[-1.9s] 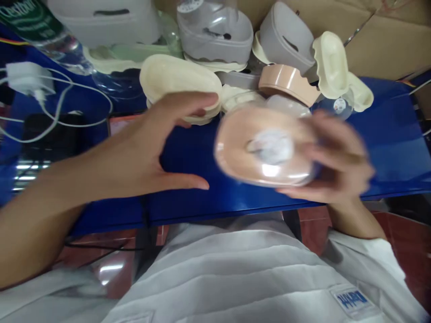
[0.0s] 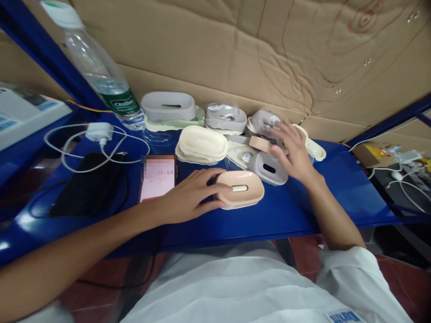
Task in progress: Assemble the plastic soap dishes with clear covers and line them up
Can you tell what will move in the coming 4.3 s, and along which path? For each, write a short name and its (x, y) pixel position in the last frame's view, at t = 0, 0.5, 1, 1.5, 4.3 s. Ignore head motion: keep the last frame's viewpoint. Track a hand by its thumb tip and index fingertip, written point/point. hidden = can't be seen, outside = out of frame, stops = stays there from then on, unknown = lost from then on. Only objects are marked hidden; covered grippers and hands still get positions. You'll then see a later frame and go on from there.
pink slotted soap dish: (240, 188) (230, 176) (264, 147) (267, 130) (270, 118)
clear cover with sticker: (268, 123) (270, 143) stops
cream soap dish base: (240, 205) (227, 204) (223, 200) (226, 173) (231, 148)
left hand: (221, 202)/(231, 193) (223, 201)/(228, 173) (219, 222)/(229, 206) (216, 192)/(221, 187) unknown
right hand: (270, 150)/(265, 131) (238, 197)/(228, 181) (269, 176)/(260, 155) (272, 146)/(266, 138) (271, 156)/(269, 159)

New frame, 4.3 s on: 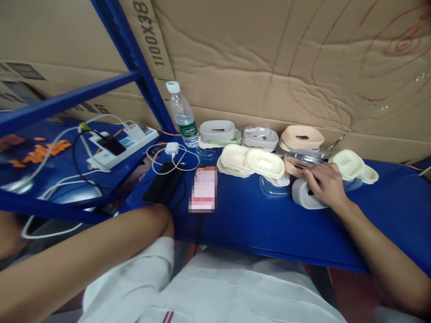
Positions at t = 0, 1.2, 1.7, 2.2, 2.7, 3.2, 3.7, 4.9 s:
cream soap dish base: (265, 162) (265, 162) (265, 162) (265, 162) (261, 163) (258, 207) (257, 206) (263, 212)
gray slotted soap dish: (308, 194) (308, 194) (308, 194) (308, 194) (308, 194) (310, 193) (287, 189) (264, 209)
right hand: (304, 172)/(302, 175) (303, 172)/(303, 179) (298, 181)/(291, 177) (296, 179)/(291, 177) (316, 171)/(304, 166) (305, 215)/(298, 201) (290, 211)/(280, 204) (275, 240)/(266, 222)

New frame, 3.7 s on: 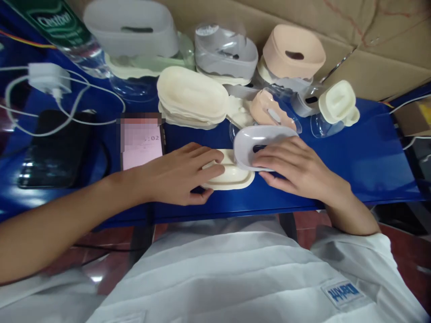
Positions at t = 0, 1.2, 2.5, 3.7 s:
cream soap dish base: (227, 170) (234, 177) (231, 172) hidden
gray slotted soap dish: (264, 148) (235, 175) (230, 172) (231, 172)
clear cover with sticker: (249, 138) (249, 138) (249, 138) (232, 169)
left hand: (213, 187)/(218, 179) (221, 197)/(218, 189) (220, 193)/(219, 183) (217, 196)/(220, 181)
right hand: (265, 174)/(255, 167) (247, 207)/(237, 189) (254, 164)/(250, 125) (241, 194)/(224, 163)

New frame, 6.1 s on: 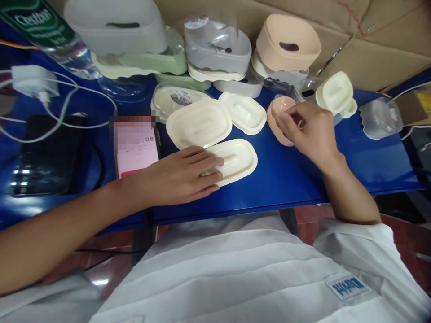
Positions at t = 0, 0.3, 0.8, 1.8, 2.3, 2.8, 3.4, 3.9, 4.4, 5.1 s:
clear cover with sticker: (286, 113) (286, 89) (275, 112) (275, 112) (275, 112) (275, 112) (275, 112) (275, 112) (276, 98) (277, 137)
pink slotted soap dish: (281, 121) (281, 121) (281, 111) (250, 177) (241, 167) (233, 165) (233, 164) (230, 163) (226, 162) (228, 170)
cream soap dish base: (228, 161) (228, 162) (230, 164) (225, 161) (216, 185) (231, 167) (233, 165) (230, 164) (226, 162) (228, 171)
cream soap dish base: (199, 123) (199, 123) (199, 123) (199, 123) (199, 123) (199, 123) (199, 123) (199, 123) (175, 96) (181, 96)
left hand: (216, 183)/(218, 178) (215, 183)/(217, 180) (216, 184)/(217, 182) (217, 187)/(238, 184) (218, 192)/(224, 175) (218, 189)/(214, 177) (213, 183)/(221, 173) (221, 183)/(220, 162) (211, 154)/(210, 116) (218, 195)/(233, 167)
right hand: (279, 113)/(281, 120) (288, 113)/(282, 114) (264, 127)/(274, 109) (252, 136)/(248, 151) (250, 154)/(236, 141) (246, 185)/(225, 167) (249, 179)/(227, 166) (281, 135)/(270, 121) (283, 122)/(278, 110) (282, 128)/(278, 110)

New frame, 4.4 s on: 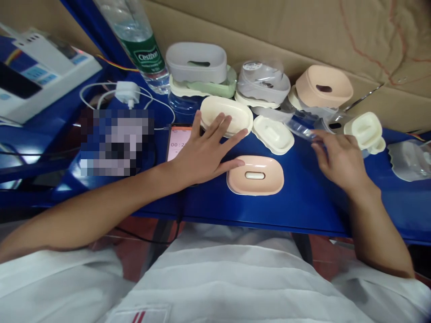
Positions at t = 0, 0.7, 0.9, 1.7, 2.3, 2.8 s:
clear cover with sticker: (306, 127) (302, 161) (304, 162) (258, 176) (261, 163) (259, 163)
pink slotted soap dish: (255, 175) (255, 183) (256, 180) (257, 181) (262, 168) (260, 168)
left hand: (243, 166)/(248, 134) (243, 205)/(260, 181) (243, 198)/(259, 178) (239, 201)/(265, 186) (243, 181)/(266, 175) (240, 177)/(266, 166)
right hand: (310, 148)/(306, 137) (309, 154)/(305, 137) (306, 180)/(304, 142) (270, 197)/(265, 167) (270, 186)/(270, 162) (267, 184)/(267, 154)

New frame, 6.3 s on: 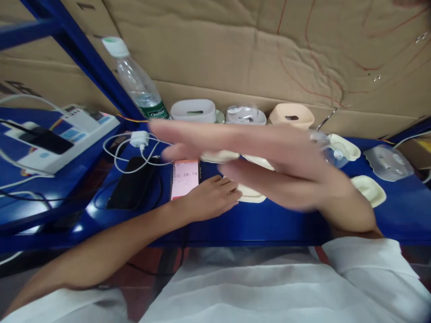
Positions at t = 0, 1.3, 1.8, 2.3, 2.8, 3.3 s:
cream soap dish base: (248, 190) (247, 181) (247, 185) (247, 183) (250, 179) hidden
gray slotted soap dish: (193, 111) (247, 181) (247, 185) (246, 183) stops
clear cover with sticker: hidden (221, 148) (222, 150) (229, 143) (254, 174) (247, 177)
left hand: (236, 199)/(235, 197) (237, 194)/(241, 185) (214, 160)/(217, 148) (221, 160)/(229, 144) (230, 184)/(247, 169) (234, 191)/(243, 189)
right hand: (205, 144)/(189, 132) (255, 203)/(250, 193) (255, 206)/(249, 196) (254, 203)/(247, 187) (264, 190)/(264, 182) (252, 201)/(245, 184)

